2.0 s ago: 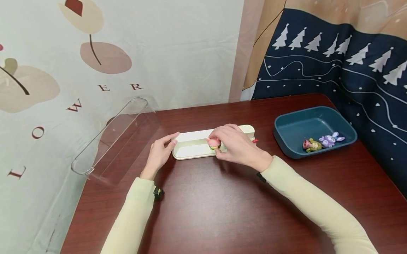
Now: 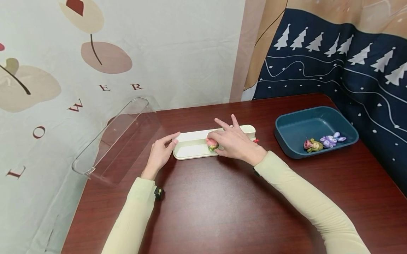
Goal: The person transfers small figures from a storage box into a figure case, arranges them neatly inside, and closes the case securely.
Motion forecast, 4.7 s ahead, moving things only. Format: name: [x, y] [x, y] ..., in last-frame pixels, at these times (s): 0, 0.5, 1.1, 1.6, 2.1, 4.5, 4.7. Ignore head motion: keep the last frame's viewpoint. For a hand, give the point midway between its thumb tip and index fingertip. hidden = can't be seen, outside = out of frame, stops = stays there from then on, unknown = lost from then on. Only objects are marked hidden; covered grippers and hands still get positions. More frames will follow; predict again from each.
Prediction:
right hand: [207, 144] [206, 143] [227, 127] [267, 115] [302, 109] unknown

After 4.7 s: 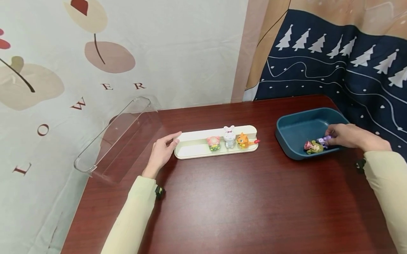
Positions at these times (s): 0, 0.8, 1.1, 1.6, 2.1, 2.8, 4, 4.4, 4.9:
purple rabbit figurine: [326, 141] [320, 130] [313, 127] [289, 125] [267, 125] [235, 126] [197, 142] [198, 144] [199, 145]
right hand: [323, 140] [313, 129] [305, 125] [284, 124] [260, 124] [231, 124] [191, 143] stops

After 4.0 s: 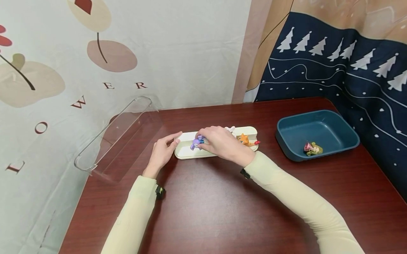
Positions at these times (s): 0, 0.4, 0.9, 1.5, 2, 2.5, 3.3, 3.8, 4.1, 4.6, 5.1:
right hand: [192, 143] [192, 144] [193, 145] [194, 145] [193, 144] [192, 139] [223, 114] [253, 110] [273, 110] [297, 119] [304, 132]

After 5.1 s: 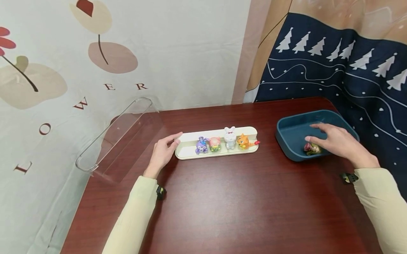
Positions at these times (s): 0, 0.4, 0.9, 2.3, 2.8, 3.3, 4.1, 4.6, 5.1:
olive figurine in pink dress: [312, 148] [312, 148] [312, 146] [309, 135] [298, 129] [283, 122] [255, 118] [225, 128] [203, 136]
right hand: [303, 131] [303, 139] [303, 147] [300, 136] [291, 129] [276, 121] [250, 118] [221, 127] [196, 134]

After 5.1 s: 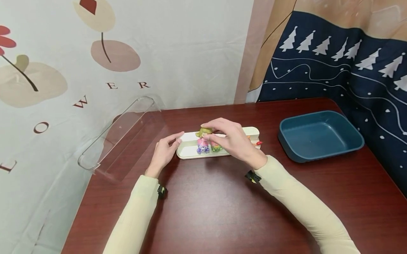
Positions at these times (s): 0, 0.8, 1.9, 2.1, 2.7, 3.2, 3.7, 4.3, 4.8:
olive figurine in pink dress: [204, 135] [185, 146] [183, 148] [184, 148] [189, 148] stops
left hand: [176, 136] [175, 135] [175, 135] [175, 135] [175, 135] [175, 135] [167, 132] [126, 137] [89, 143]
right hand: [197, 133] [179, 146] [181, 148] [181, 148] [186, 141] [212, 133] [242, 127] [259, 129] [263, 128]

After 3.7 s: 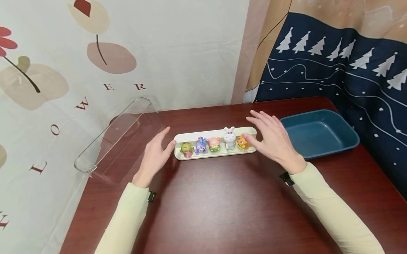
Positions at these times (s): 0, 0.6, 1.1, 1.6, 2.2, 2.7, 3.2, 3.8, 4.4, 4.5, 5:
clear plastic case cover: [120, 140] [120, 140] [120, 140] [120, 140] [121, 138] [125, 122] [143, 106] [182, 96] [203, 103] [205, 106] [212, 118]
left hand: [165, 134] [124, 140] [86, 146] [82, 155] [89, 157] [89, 146] [103, 130] [133, 114] [154, 113] [156, 114] [166, 119]
right hand: [239, 127] [256, 129] [260, 128] unknown

